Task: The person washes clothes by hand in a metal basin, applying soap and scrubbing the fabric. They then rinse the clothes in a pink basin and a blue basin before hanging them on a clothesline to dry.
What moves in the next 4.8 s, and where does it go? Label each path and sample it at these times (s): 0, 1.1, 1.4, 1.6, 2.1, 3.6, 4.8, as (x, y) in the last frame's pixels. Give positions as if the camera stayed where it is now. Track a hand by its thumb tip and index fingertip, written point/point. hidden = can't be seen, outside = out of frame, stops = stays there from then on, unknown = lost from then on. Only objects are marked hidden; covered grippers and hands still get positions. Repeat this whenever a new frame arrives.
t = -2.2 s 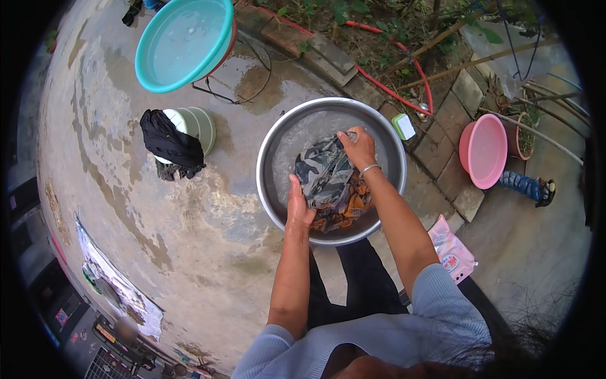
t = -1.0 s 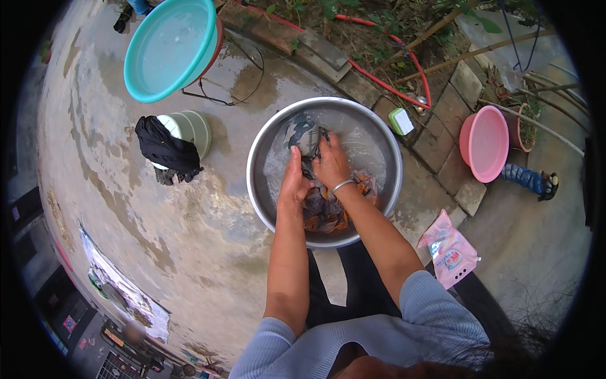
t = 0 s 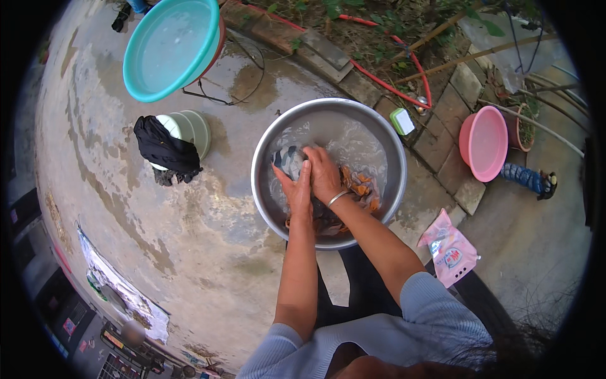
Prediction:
camouflage garment: (291, 162) (309, 179) (317, 203) (313, 230) (317, 193) (291, 229) (294, 224)
white soap bar: (404, 121) (404, 121) (404, 121) (404, 121) (404, 121) (398, 119) (406, 139)
left hand: (302, 164)/(276, 163) (300, 209)/(285, 198) (287, 217)/(290, 204) (295, 217)/(316, 200) (302, 193)/(316, 180) (286, 225)/(295, 219) (287, 219)/(298, 215)
right hand: (304, 170)/(306, 152) (340, 181)/(342, 158) (342, 217)/(347, 197) (331, 248)/(341, 227) (373, 227)/(382, 211) (396, 130)/(405, 121) (403, 147)/(409, 138)

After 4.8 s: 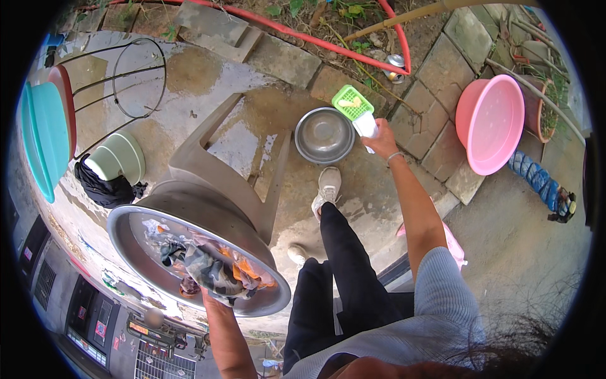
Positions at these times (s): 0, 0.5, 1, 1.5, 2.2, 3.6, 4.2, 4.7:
camouflage garment: (208, 269) (207, 268) (200, 260) (179, 271) (160, 273) (195, 311) (194, 303) (162, 298)
white soap bar: (366, 128) (370, 127) (369, 262) (187, 319) (169, 315) (161, 289) (156, 278) (179, 315)
left hand: (200, 266)/(213, 257) (198, 265)/(212, 257) (194, 250)/(212, 237) (202, 269)/(210, 253) (200, 270)/(203, 256) (188, 259)/(195, 240) (190, 263)/(199, 244) (182, 272)/(186, 252)
right hand: (362, 139)/(374, 123) (374, 134)/(360, 118) (396, 248)/(359, 185) (204, 312)/(186, 286) (187, 305)/(173, 279) (179, 287)/(162, 261) (172, 281)/(158, 252) (189, 304)/(191, 275)

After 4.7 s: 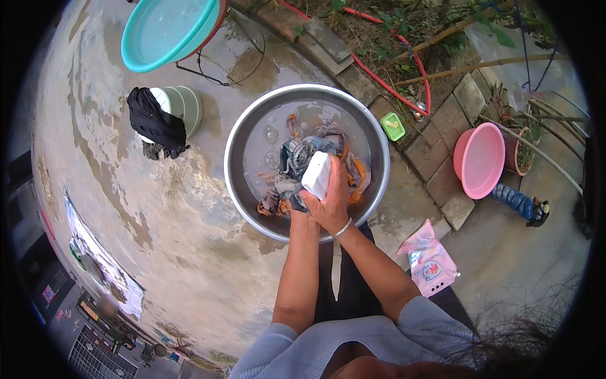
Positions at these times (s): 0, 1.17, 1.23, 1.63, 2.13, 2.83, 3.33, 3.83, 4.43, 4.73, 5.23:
camouflage garment: (297, 163) (317, 206) (320, 206) (279, 166) (283, 138) stops
orange and grey garment: (350, 172) (350, 172) (350, 172) (350, 172) (321, 183) (331, 225) (311, 197) (315, 173) (310, 194) (302, 208) (300, 181)
white soap bar: (317, 174) (317, 171) (320, 171) (356, 181) (354, 161) (401, 282) (315, 162) (302, 199) (327, 199) (310, 178) (291, 226)
left hand: (297, 167)/(304, 154) (301, 197)/(313, 176) (291, 202)/(312, 178) (252, 163)/(264, 150) (312, 202)/(280, 190) (295, 199)/(314, 183) (305, 194)/(318, 183) (291, 199)/(312, 186) (287, 181)/(311, 167) (293, 189)/(305, 177) (286, 184)/(303, 170)
right hand: (300, 190)/(328, 154) (312, 197)/(320, 166) (315, 193)/(322, 162) (348, 199)/(346, 174) (346, 168)/(339, 158) (412, 314)/(360, 293) (305, 178)/(328, 147) (297, 214)/(313, 176) (312, 220)/(327, 180) (299, 199)/(316, 163) (297, 218)/(295, 194)

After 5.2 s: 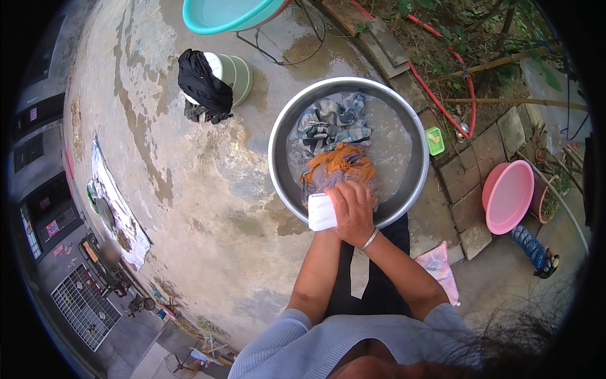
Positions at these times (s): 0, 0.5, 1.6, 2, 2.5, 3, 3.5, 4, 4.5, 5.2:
orange and grey garment: (339, 171) (343, 170) (363, 183) (378, 166) (354, 189) (359, 151) (362, 157) (401, 163) (394, 162) (389, 169)
white soap bar: (322, 211) (340, 214) (384, 137) (407, 173) (365, 200) (338, 164) (333, 197) (465, 165) (440, 147) (438, 143)
left hand: (324, 171)/(343, 162) (324, 185)/(338, 172) (340, 180)/(344, 164) (391, 222)/(377, 183) (328, 181)/(352, 172) (335, 177)/(338, 167) (315, 175)/(331, 168) (335, 165)/(337, 164) (344, 156)/(338, 157) (338, 158)/(329, 162)
right hand: (328, 205)/(334, 181) (338, 207)/(347, 186) (362, 152)/(383, 132) (390, 185)/(382, 173) (368, 218)/(350, 203) (340, 166)/(355, 140) (327, 201)/(337, 173) (439, 173)/(441, 157) (431, 153)/(433, 154) (435, 159)/(441, 157)

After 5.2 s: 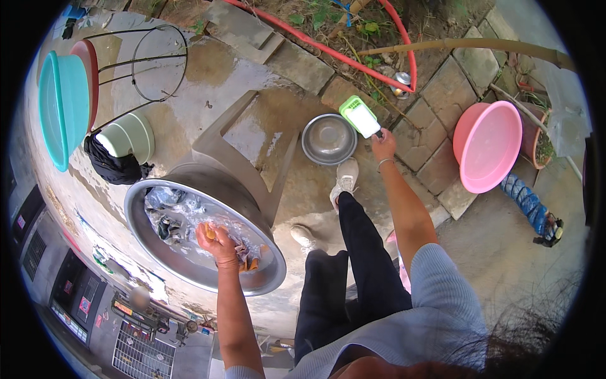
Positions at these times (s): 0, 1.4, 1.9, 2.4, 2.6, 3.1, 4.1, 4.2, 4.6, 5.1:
camouflage garment: (171, 213) (171, 213) (167, 213) (181, 229) (180, 229) (187, 230) (175, 246) (174, 254) (177, 212) (176, 239)
orange and grey garment: (239, 250) (140, 336) stops
left hand: (211, 222)/(209, 225) (193, 240)/(205, 227) (199, 252)/(177, 238) (180, 207)/(180, 196) (181, 214)/(192, 200) (217, 236)/(205, 235) (177, 230)/(187, 212) (178, 236)/(184, 221) (211, 223)/(201, 216) (171, 222)/(185, 212)
right hand: (373, 134)/(383, 128) (200, 279)/(209, 279) (199, 196)/(183, 165) (195, 256)/(201, 245) (185, 238)/(196, 232) (191, 214)/(187, 189) (167, 241)/(172, 240) (160, 234)/(161, 230) (195, 208)/(183, 183) (187, 263)/(196, 258)

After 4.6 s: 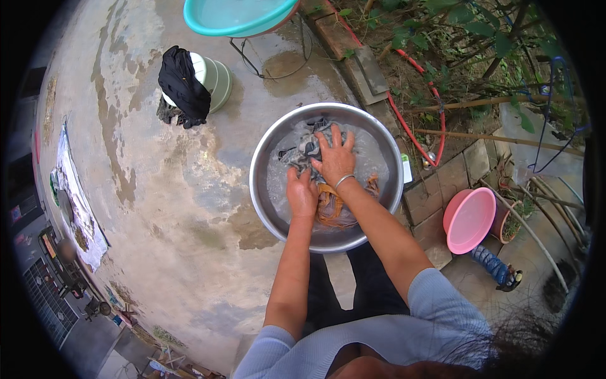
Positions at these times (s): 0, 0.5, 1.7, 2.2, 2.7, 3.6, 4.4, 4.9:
camouflage garment: (307, 152) (304, 168) (290, 180) (307, 162) (300, 171) (296, 156) (298, 187) (300, 175)
left hand: (310, 180)/(306, 171) (282, 158)/(303, 158) (278, 171)/(296, 166) (305, 175)/(297, 165) (285, 174)/(284, 165) (293, 170)/(300, 163) (282, 171)/(300, 164) (289, 179)/(294, 179)
right hand: (314, 160)/(324, 135) (296, 196)/(307, 195) (285, 198)/(293, 191) (315, 156)/(318, 135) (297, 167)/(304, 158) (307, 165)/(301, 143) (287, 173)/(299, 173) (301, 174)/(296, 156)

